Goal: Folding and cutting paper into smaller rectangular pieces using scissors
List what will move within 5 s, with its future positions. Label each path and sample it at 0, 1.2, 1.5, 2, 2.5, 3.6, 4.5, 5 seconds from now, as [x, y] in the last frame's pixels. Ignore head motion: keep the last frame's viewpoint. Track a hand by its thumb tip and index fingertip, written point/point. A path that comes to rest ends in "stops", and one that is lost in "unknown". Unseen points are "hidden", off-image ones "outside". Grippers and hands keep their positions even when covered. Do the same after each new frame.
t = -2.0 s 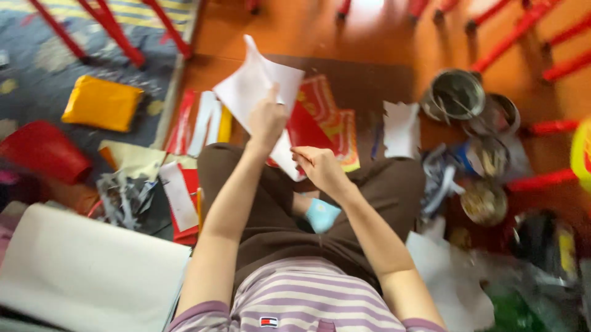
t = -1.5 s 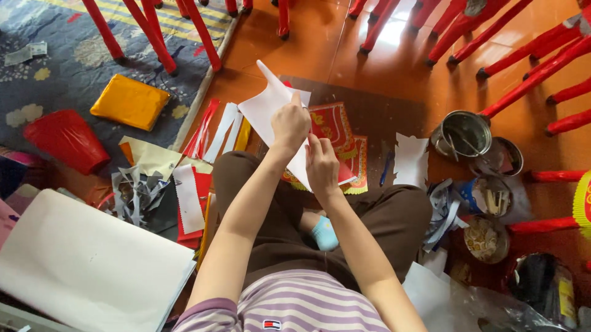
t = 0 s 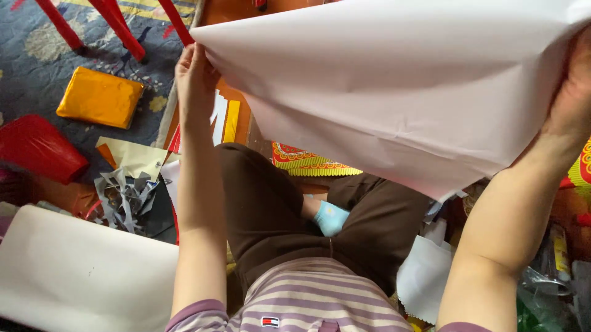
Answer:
large white paper sheet with red reverse: [388, 88] [344, 31] [333, 69] [321, 104] [320, 105] [315, 113] stops
left hand: [202, 46]/[211, 48] outside/[230, 11] [255, 99]/[250, 104] [255, 135]/[253, 137] [253, 141]/[247, 124] [251, 155]/[237, 132] [318, 141]/[317, 125] [317, 138]/[318, 123]

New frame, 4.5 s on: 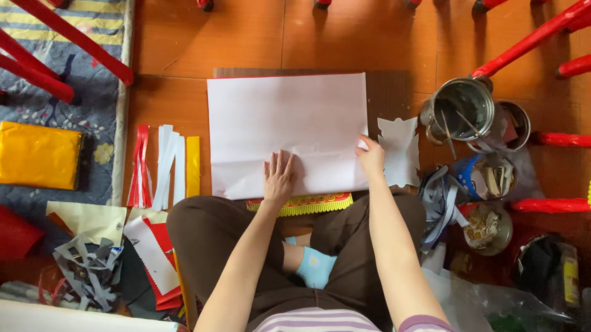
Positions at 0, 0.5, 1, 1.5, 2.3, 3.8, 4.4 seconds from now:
left hand: [296, 174]/[294, 155] [295, 170]/[294, 152] [295, 170]/[293, 151] [295, 169]/[294, 150] [296, 170]/[294, 151] [247, 158]/[238, 142] [226, 135]/[218, 129]
right hand: [355, 150]/[357, 137] [355, 149]/[358, 135] [355, 147]/[358, 133] [356, 147]/[358, 133] [359, 148]/[360, 135] [355, 146]/[358, 136] [368, 127]/[374, 124]

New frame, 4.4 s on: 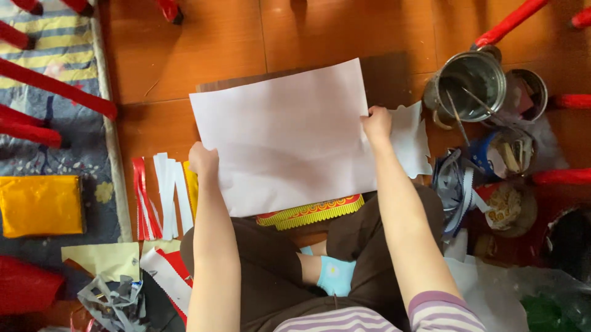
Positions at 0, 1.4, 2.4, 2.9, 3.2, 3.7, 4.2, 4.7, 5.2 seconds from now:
large white paper sheet with red reverse: [286, 140] [275, 100] [274, 138] [275, 139] stops
left hand: [213, 151]/[204, 147] [176, 157]/[181, 164] [204, 170]/[205, 181] [206, 172]/[205, 181] [207, 172]/[205, 181] [276, 171]/[276, 150] [283, 171]/[281, 151] stops
right hand: [360, 119]/[367, 115] [399, 104]/[396, 114] [355, 139]/[358, 144] [356, 138]/[361, 144] [356, 139]/[362, 144] [357, 139]/[363, 143] [357, 139]/[362, 144] [333, 145]/[332, 135] [295, 163]/[299, 142]

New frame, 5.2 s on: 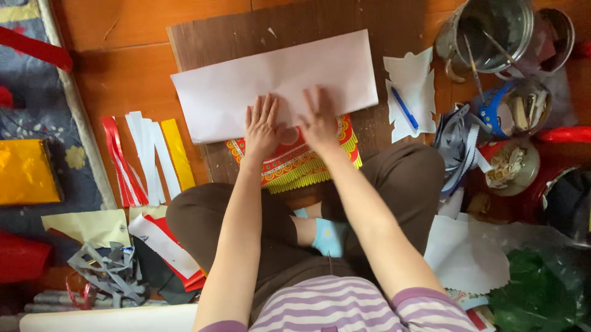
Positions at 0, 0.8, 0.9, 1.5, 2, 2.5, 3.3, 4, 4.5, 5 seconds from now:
left hand: [284, 127]/[278, 99] [251, 104]/[231, 88] [273, 102]/[262, 80] [210, 81]/[187, 58] [271, 114]/[256, 90] [269, 117]/[257, 94] [268, 118]/[256, 94] [271, 114]/[259, 93] [272, 113]/[261, 94] [278, 129]/[268, 102]
right hand: [296, 114]/[301, 89] [331, 103]/[336, 77] [331, 103]/[336, 77] [333, 102]/[336, 76] [329, 100]/[335, 76] [240, 66]/[237, 58] [230, 66]/[231, 64] [222, 63]/[225, 63] [224, 61]/[227, 62] [222, 59]/[217, 44]

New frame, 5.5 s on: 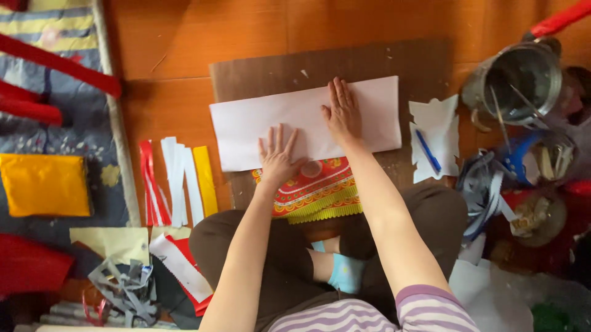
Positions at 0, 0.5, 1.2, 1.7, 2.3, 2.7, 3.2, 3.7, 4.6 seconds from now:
large white paper sheet with red reverse: [307, 123] [305, 125] [307, 125] [308, 123] [304, 127] [308, 146] [312, 135] stops
left hand: [307, 162]/[297, 130] [308, 161]/[297, 131] [250, 168]/[246, 138] [221, 165]/[237, 145] [287, 176]/[286, 148] [264, 174]/[276, 163] [226, 131]/[226, 136] [229, 123]/[225, 128] [231, 125]/[218, 119]
right hand: [323, 108]/[330, 84] [364, 102]/[380, 80] [368, 124]/[371, 102] [364, 126]/[365, 105] [316, 158]/[304, 146] [364, 171]/[347, 166] [391, 136]/[395, 132] [392, 132]/[395, 121] [393, 136]/[395, 123]

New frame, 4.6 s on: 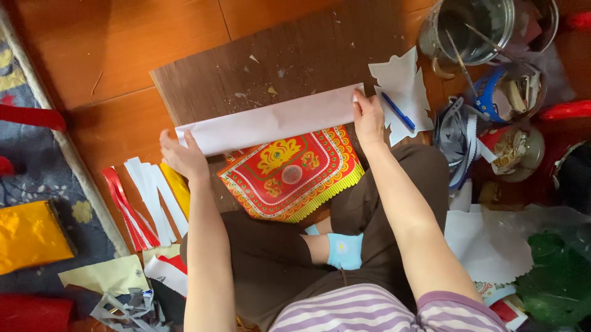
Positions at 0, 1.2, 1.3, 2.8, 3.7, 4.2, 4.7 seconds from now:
left hand: [188, 133]/[172, 130] [273, 133]/[265, 109] [273, 134]/[265, 109] [270, 133]/[266, 109] [237, 152]/[216, 125] [203, 164]/[188, 133] [269, 114]/[263, 104]
right hand: [356, 106]/[355, 92] [354, 105]/[353, 90] [354, 105]/[353, 90] [275, 133]/[272, 111] [326, 128]/[343, 94] stops

